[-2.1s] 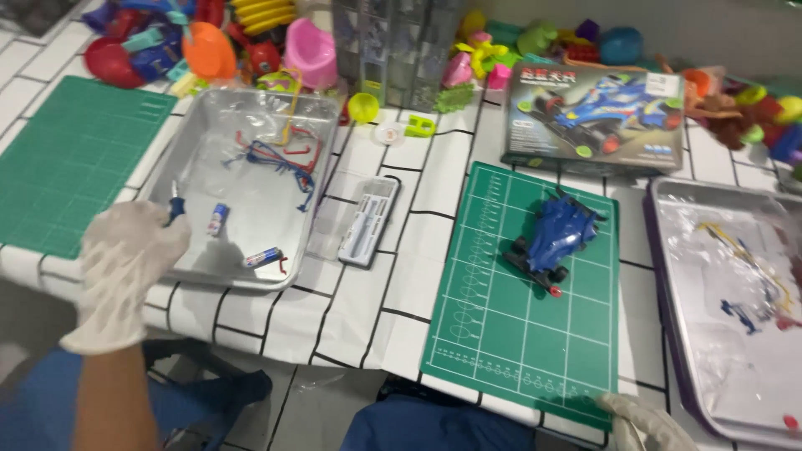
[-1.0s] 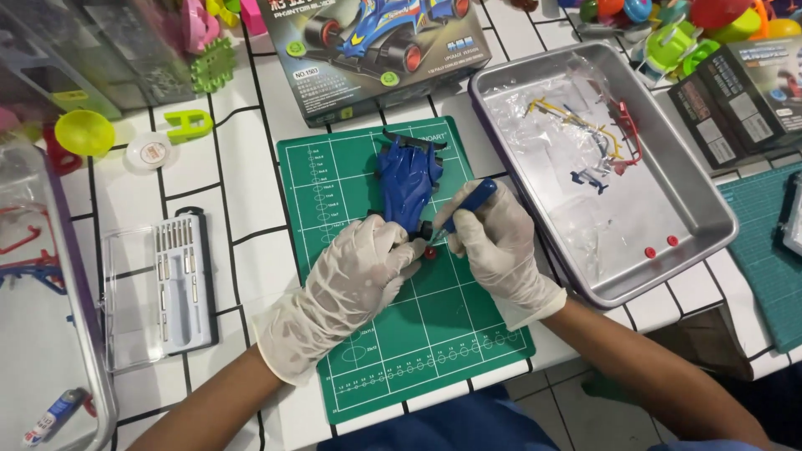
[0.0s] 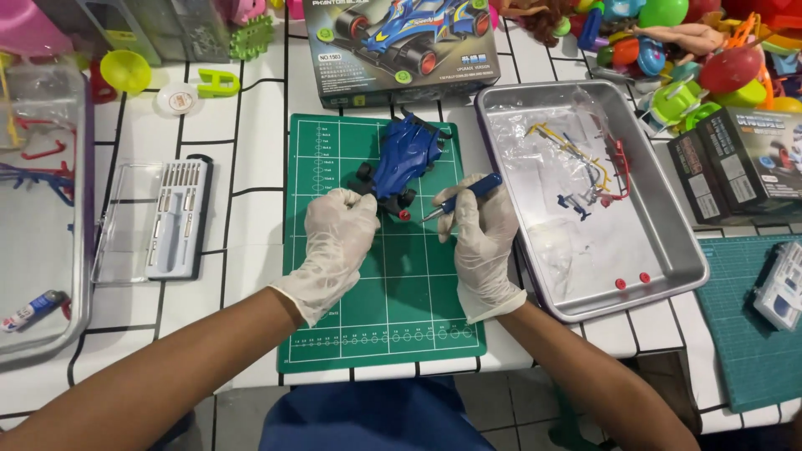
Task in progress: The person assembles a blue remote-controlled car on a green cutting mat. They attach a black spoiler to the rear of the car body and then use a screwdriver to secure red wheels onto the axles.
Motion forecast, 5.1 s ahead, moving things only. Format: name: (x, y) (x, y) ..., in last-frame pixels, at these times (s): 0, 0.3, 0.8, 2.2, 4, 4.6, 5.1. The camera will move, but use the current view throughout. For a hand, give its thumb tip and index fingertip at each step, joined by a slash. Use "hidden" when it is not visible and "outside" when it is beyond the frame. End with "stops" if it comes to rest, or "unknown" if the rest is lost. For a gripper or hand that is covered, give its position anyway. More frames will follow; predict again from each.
blue toy car: (401, 160) (381, 169) (373, 164) (384, 152) (392, 156) (392, 159) (382, 153)
blue-handled screwdriver: (466, 195) (454, 203) (415, 178) (422, 265) (401, 249) (410, 234) (419, 238)
left hand: (368, 199)/(374, 212) (357, 203)/(358, 214) (336, 204)/(319, 192) (356, 200)/(346, 164) (358, 209)/(338, 175) (355, 204)/(344, 194) (346, 195)/(335, 195)
right hand: (465, 190)/(456, 188) (451, 195)/(443, 196) (416, 171)/(405, 173) (408, 271)/(417, 249) (453, 254)/(437, 234) (396, 237)/(402, 234) (408, 251)/(407, 240)

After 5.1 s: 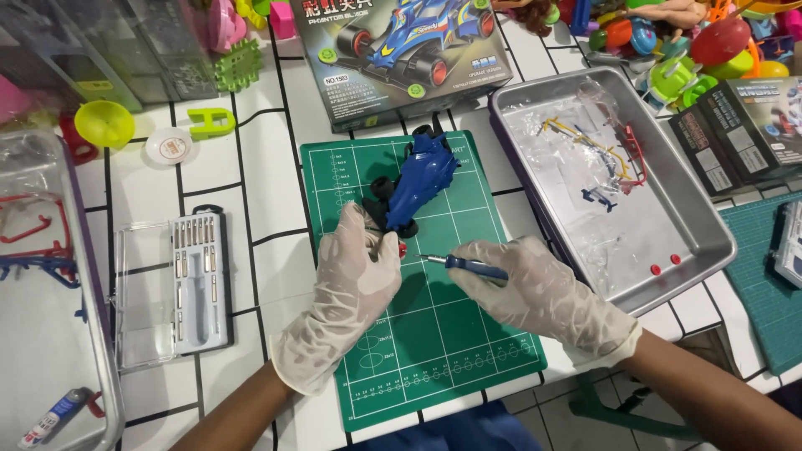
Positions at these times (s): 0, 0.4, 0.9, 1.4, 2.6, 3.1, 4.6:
blue-handled screwdriver: (466, 266) (453, 264) (453, 261) (447, 259) (451, 262) (451, 261) (433, 259)
right hand: (459, 281)/(453, 268) (449, 273)/(443, 261) (449, 271)/(442, 255) (447, 269)/(447, 261) (437, 275)/(437, 261) (446, 262)/(439, 261) (451, 264)/(439, 249)

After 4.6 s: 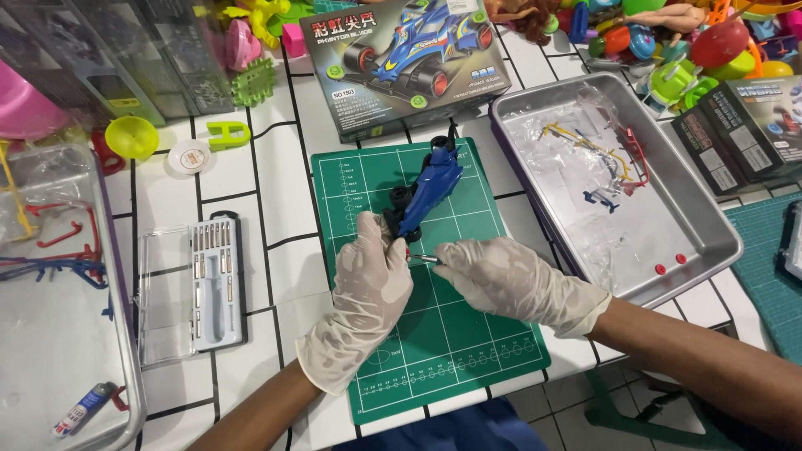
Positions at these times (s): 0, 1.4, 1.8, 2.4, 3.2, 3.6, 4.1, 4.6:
blue toy car: (430, 188) (422, 185) (427, 185) (425, 185) (424, 186) (426, 183) (409, 204) (379, 209)
blue-handled screwdriver: (436, 261) (431, 260) (448, 259) (429, 258) (429, 258) (456, 260) (478, 305) (485, 307)
left hand: (391, 242)/(377, 234) (387, 241)/(373, 228) (389, 241)/(376, 230) (387, 239)/(379, 229) (391, 240)/(372, 222) (397, 239)/(383, 225) (389, 243)/(402, 283) (340, 246)/(339, 262)
right hand: (454, 265)/(441, 250) (453, 271)/(445, 256) (436, 258)/(433, 256) (467, 261)/(445, 253) (458, 260)/(443, 249) (446, 265)/(449, 267) (546, 345)/(528, 277) (634, 239)/(618, 231)

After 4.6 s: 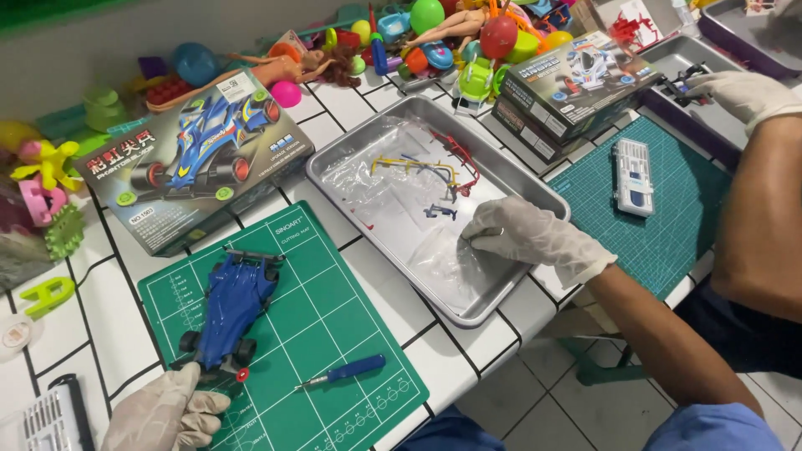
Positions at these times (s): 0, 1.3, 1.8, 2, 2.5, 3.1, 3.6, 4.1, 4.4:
blue toy car: (233, 307) (259, 345) (276, 339) (275, 338) (279, 336) (268, 361) (266, 366) (267, 372) (276, 369)
small red roller wheel: (527, 240) (527, 240) (527, 240) (491, 253) (382, 291) (194, 358) (193, 364) (187, 369) (183, 373)
left hand: (195, 365)/(205, 378) (197, 360)/(224, 373) (212, 357)/(214, 363) (214, 352)/(212, 352) (212, 356)/(238, 350) (213, 366)/(204, 411) (211, 369)/(194, 419) (216, 371)/(196, 422) (221, 367)/(225, 390)
right hand: (473, 246)/(462, 241) (377, 223)/(372, 219) (484, 225)/(475, 217) (527, 241)/(518, 229) (444, 241)/(441, 233) (186, 359)/(183, 346) (183, 367)/(176, 358) (190, 367)/(190, 361) (176, 377)/(178, 373)

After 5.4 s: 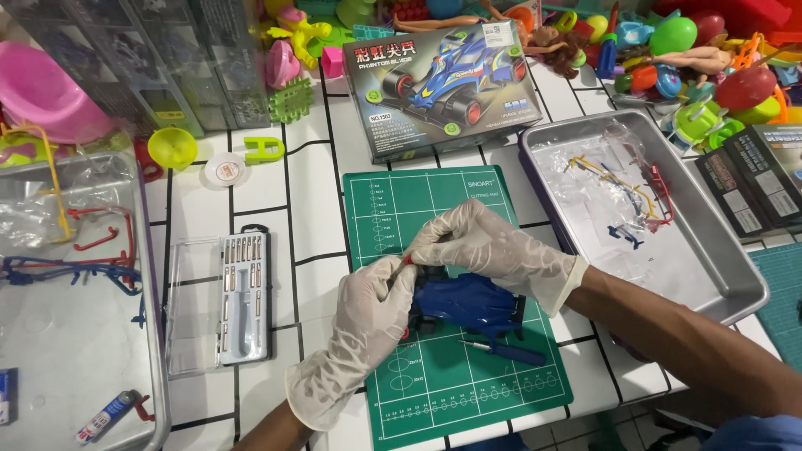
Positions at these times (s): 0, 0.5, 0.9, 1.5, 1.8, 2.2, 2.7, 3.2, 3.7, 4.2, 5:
small red roller wheel: (409, 258) (408, 258) (421, 247) (411, 262) (410, 261) (408, 261) (405, 259) (407, 254) (404, 252) (402, 251) (402, 260)
left hand: (411, 268)/(393, 298) (410, 267)/(394, 298) (409, 267)/(410, 291) (415, 270)/(411, 293) (416, 270)/(406, 295) (412, 269)/(410, 288) (404, 266)/(411, 283) (400, 264)/(404, 290) (398, 264)/(397, 288) (399, 258)/(403, 281) (397, 273)/(399, 286)
right hand: (411, 260)/(406, 265) (413, 251)/(404, 254) (427, 255)/(417, 243) (417, 259)/(410, 252) (414, 262)/(415, 259) (410, 264)/(408, 262) (397, 264)/(410, 266) (401, 268)/(401, 259) (398, 253)/(402, 254) (395, 261)/(395, 243) (394, 262)/(396, 254)

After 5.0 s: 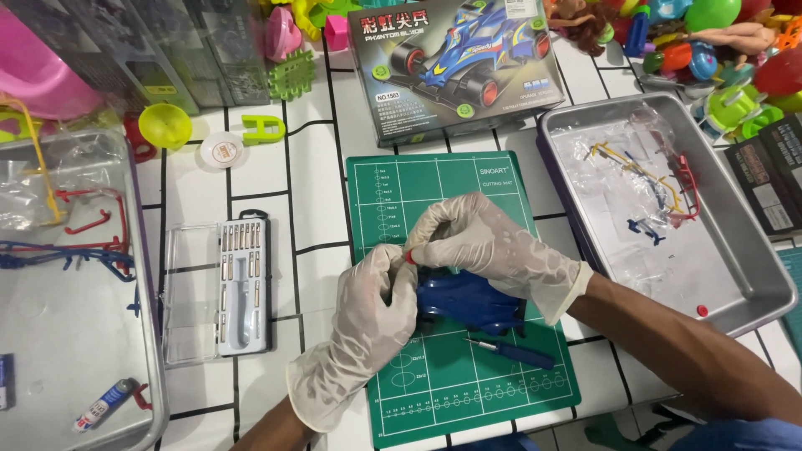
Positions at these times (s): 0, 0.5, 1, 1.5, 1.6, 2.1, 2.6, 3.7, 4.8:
blue toy car: (466, 303) (466, 299) (470, 305) (461, 307) (463, 306) (485, 328) (471, 308) (471, 308) (470, 295)
small red roller wheel: (409, 256) (427, 222) (434, 225) (433, 224) (433, 224) (433, 224) (433, 224) (433, 224) (452, 225)
left hand: (403, 267)/(404, 281) (405, 262)/(407, 279) (413, 271)/(425, 265) (420, 270)/(425, 267) (423, 274)/(431, 271) (457, 316)/(440, 304) (458, 311)/(440, 299) (448, 302)/(440, 300) (421, 281)/(418, 262)
right hand: (400, 258)/(403, 249) (428, 227)/(426, 223) (439, 223)/(430, 222) (437, 268)/(421, 246) (437, 267)/(424, 248) (446, 288)/(436, 273) (450, 275)/(437, 275) (438, 277)/(441, 286) (455, 227)/(442, 225)

